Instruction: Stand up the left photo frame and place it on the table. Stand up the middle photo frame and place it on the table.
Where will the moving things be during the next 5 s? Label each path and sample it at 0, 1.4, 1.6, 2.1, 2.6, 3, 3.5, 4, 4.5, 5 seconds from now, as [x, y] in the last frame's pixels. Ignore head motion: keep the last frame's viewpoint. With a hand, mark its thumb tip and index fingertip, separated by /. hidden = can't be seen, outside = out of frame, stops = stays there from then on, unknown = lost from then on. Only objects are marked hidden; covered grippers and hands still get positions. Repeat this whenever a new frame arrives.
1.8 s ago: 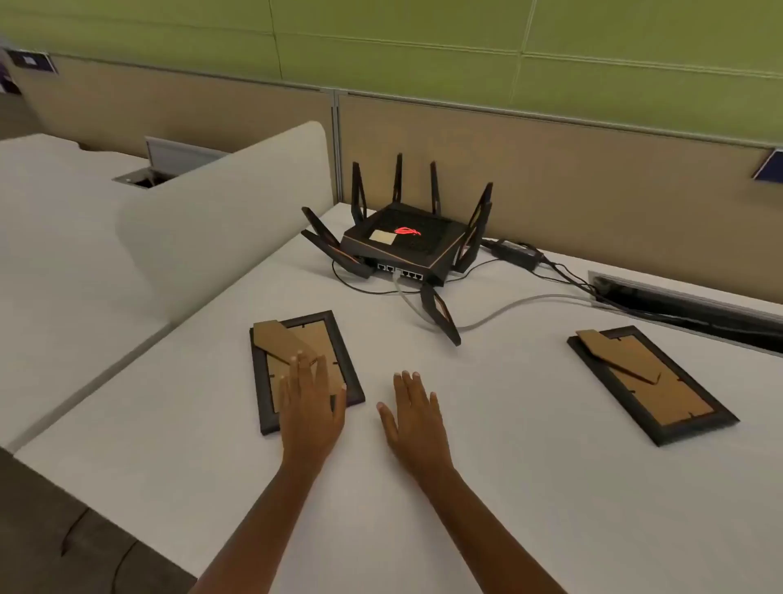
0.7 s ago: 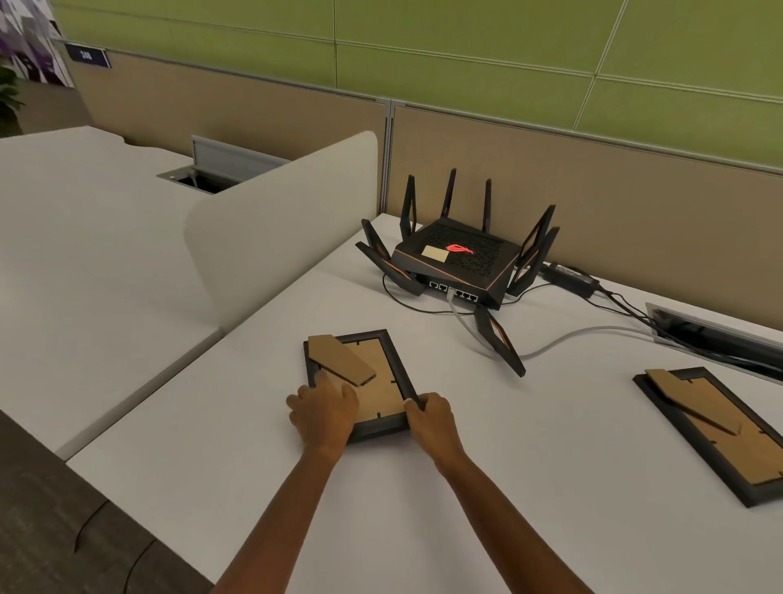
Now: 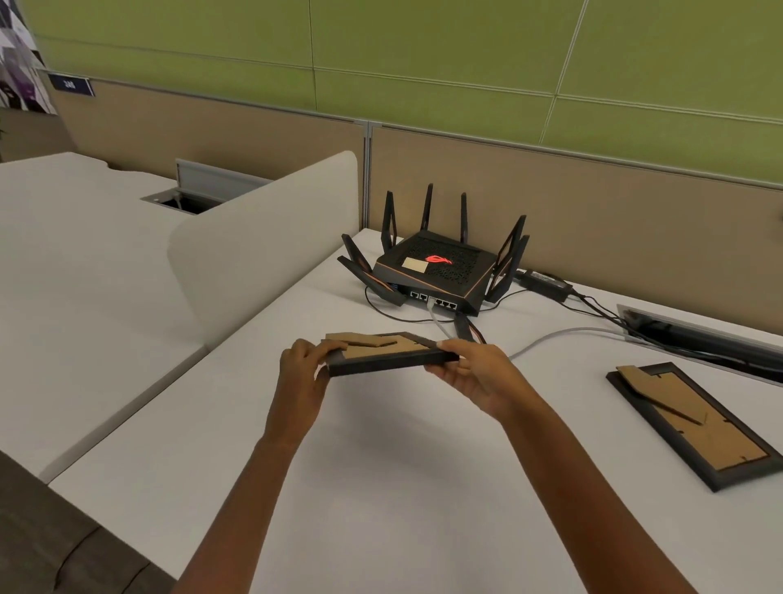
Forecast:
dark wooden photo frame with donut picture: [385, 352] [535, 408] [536, 415] [506, 395] [508, 397] [515, 399] stops
dark wooden photo frame with flower picture: [694, 423] [694, 423] [694, 423] [694, 423] [694, 423] [694, 423] [694, 423] [681, 421] [695, 429] [747, 423]
left hand: [332, 369]/[334, 342] [465, 361]/[504, 383] [466, 360]/[516, 378] [450, 344]/[492, 357] [453, 353]/[483, 365] [611, 410]/[587, 362] [712, 456]/[643, 453] [716, 465]/[660, 444] [709, 455]/[660, 452] [735, 432]/[708, 425]
right hand: [436, 343]/[434, 349] [595, 418]/[578, 422] [596, 429]/[580, 430] [555, 415]/[540, 409] [554, 418]/[542, 412] [613, 431]/[608, 413] [726, 457]/[733, 428] [758, 453]/[767, 434] [771, 462]/[766, 448] outside

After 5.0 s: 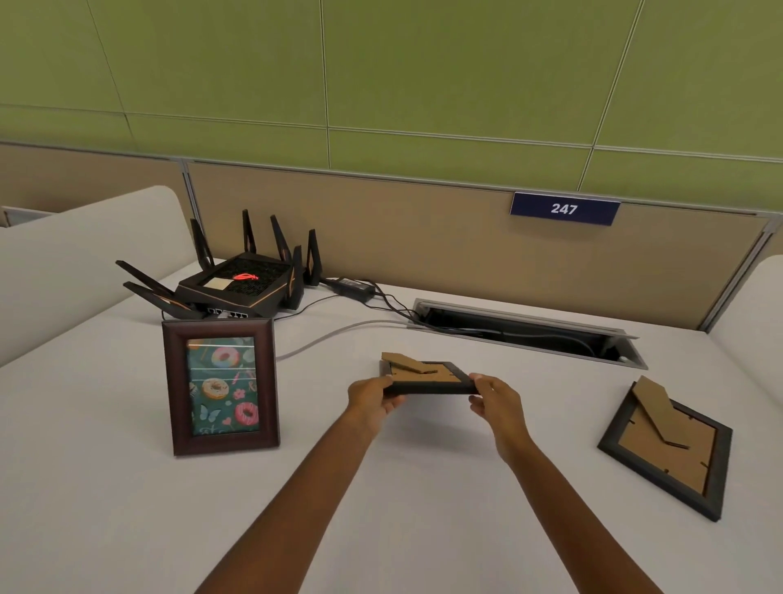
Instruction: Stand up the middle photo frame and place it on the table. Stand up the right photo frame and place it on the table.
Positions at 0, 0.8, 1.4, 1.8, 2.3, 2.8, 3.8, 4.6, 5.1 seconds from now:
dark wooden photo frame with flower picture: [428, 376] [438, 369] [400, 397] [376, 375] [365, 376] stops
left hand: [397, 383]/[394, 383] [344, 340]/[374, 373] [320, 364]/[365, 386] [296, 386]/[327, 385] [312, 419]/[316, 405] [338, 425]/[312, 400] [529, 498]/[520, 458] [637, 458]/[603, 425] [622, 442]/[629, 449]
right hand: [478, 376]/[471, 374] [484, 362]/[477, 355] [443, 381]/[427, 383] [416, 364]/[404, 364] [403, 364]/[393, 364] [414, 388]/[416, 378] [638, 516]/[647, 497] [686, 497]/[718, 487] [687, 508]/[716, 493]

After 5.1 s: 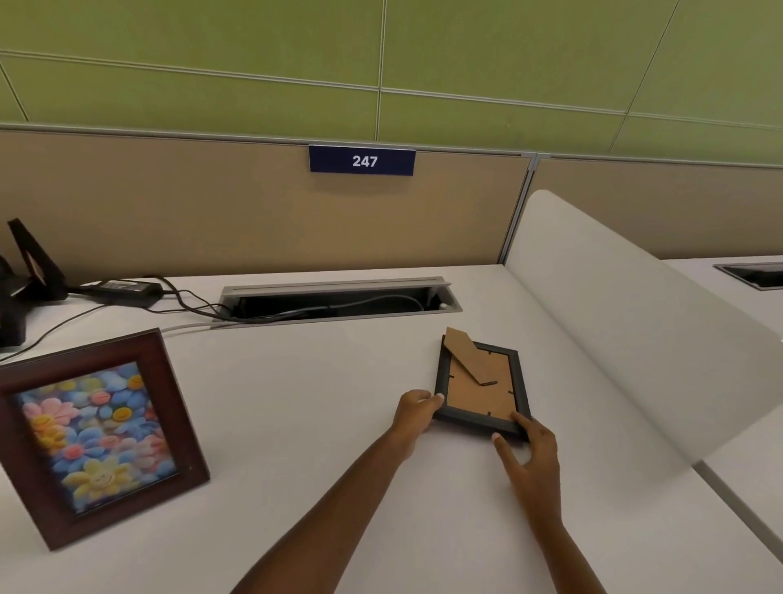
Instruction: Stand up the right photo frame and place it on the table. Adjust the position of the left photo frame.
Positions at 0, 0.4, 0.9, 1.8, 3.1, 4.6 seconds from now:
dark wooden photo frame with birthday picture: [481, 385] [481, 393] [472, 422] [364, 412] [363, 393] [363, 393]
left hand: [440, 396]/[446, 401] [444, 411]/[442, 407] [412, 409]/[414, 413] [276, 377]/[331, 402] [300, 420]/[316, 410] outside
right hand: [494, 440]/[514, 416] [513, 458]/[521, 428] [517, 447]/[513, 423] [398, 405]/[395, 393] [402, 420]/[424, 395] outside

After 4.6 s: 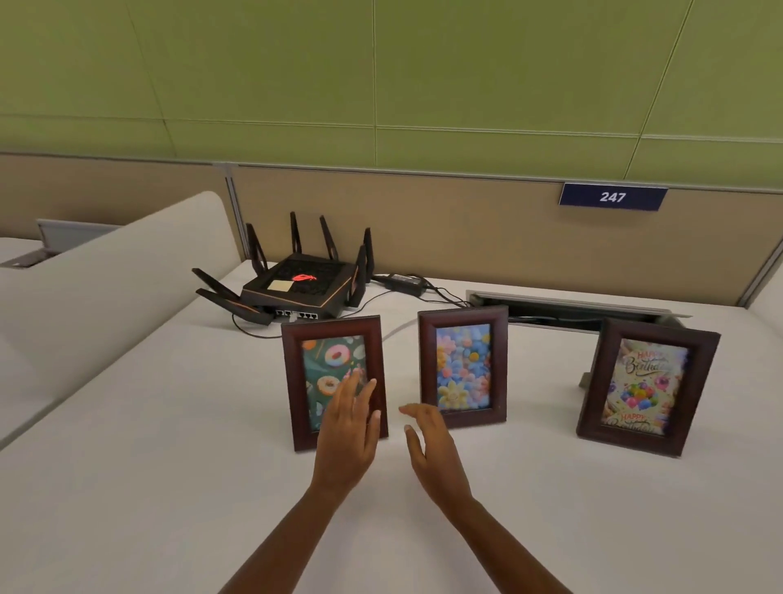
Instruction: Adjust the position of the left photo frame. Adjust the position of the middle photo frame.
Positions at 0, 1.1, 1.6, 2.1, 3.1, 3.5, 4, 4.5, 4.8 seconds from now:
dark wooden photo frame with donut picture: [335, 382] [334, 385] [258, 357] [213, 342] [205, 327] stops
left hand: [379, 401]/[372, 393] [296, 400]/[297, 393] [218, 373]/[222, 368] [177, 345]/[182, 342] [170, 337]/[173, 340] [170, 340]/[170, 346] [178, 388]/[143, 370] [205, 404]/[190, 387] [263, 402]/[251, 384]
right hand: [405, 425]/[400, 406] [349, 384]/[349, 381] [266, 359]/[267, 344] [231, 348]/[223, 331] [220, 327]/[218, 316] [217, 340]/[219, 329] [254, 374]/[260, 352] [282, 396]/[276, 380] [311, 413]/[302, 400]

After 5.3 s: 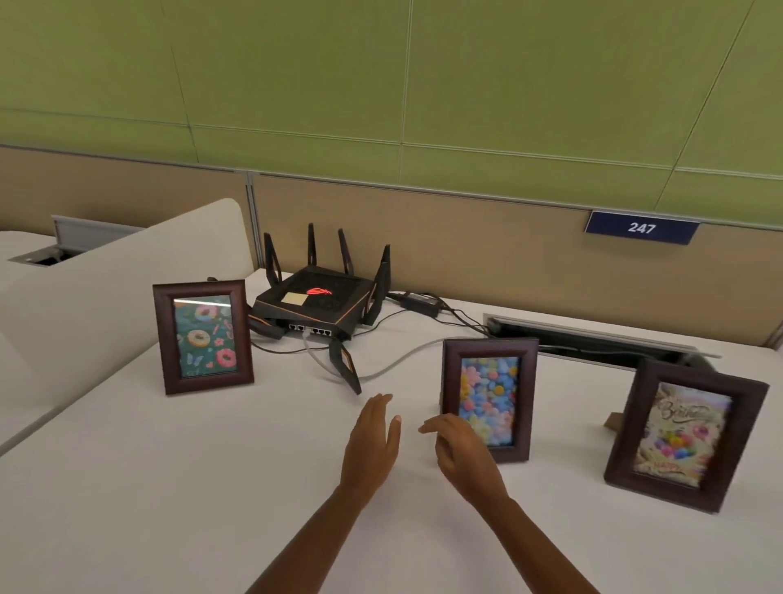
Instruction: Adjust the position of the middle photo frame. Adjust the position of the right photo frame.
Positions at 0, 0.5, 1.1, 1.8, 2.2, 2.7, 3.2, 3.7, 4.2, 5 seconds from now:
dark wooden photo frame with flower picture: [488, 400] [479, 401] [478, 406] [505, 351] [506, 343] [510, 342] stops
dark wooden photo frame with birthday picture: [683, 434] [683, 434] [683, 434] [683, 434] [683, 434] [683, 434] [683, 434] [683, 434] [683, 434] [654, 430]
left hand: [398, 416]/[390, 391] [456, 403]/[448, 396] [459, 402]/[460, 391] [469, 358]/[470, 347] [468, 350]/[470, 340] [470, 365]/[467, 356] [480, 407]/[462, 382] [506, 466]/[488, 439] [579, 462]/[559, 433] [624, 453]/[607, 442]
right hand: [437, 434]/[421, 427] [540, 421]/[537, 410] [502, 396]/[502, 395] [524, 342]/[528, 338] [521, 336]/[524, 333] [524, 341]/[532, 337] [517, 401]/[543, 385] [529, 453]/[538, 428] [634, 477]/[624, 451] [695, 463]/[683, 451]

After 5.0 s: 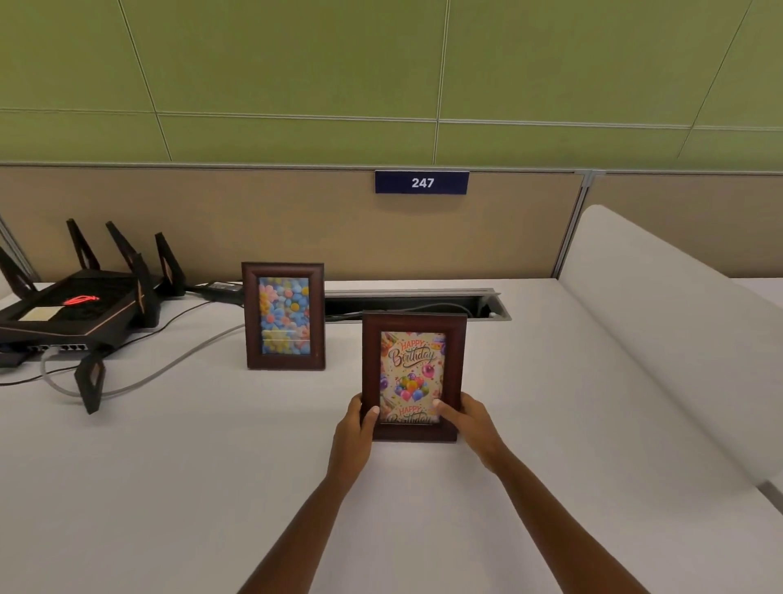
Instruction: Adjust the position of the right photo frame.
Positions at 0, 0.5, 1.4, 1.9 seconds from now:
dark wooden photo frame with birthday picture: [412, 377] [420, 366] [527, 312] [538, 318]
left hand: [373, 407]/[369, 399] [384, 396]/[381, 392] [492, 330]/[487, 328] [502, 333]/[495, 332]
right hand: [434, 400]/[436, 391] [442, 394]/[435, 374] [542, 342]/[538, 320] [551, 349]/[545, 329]

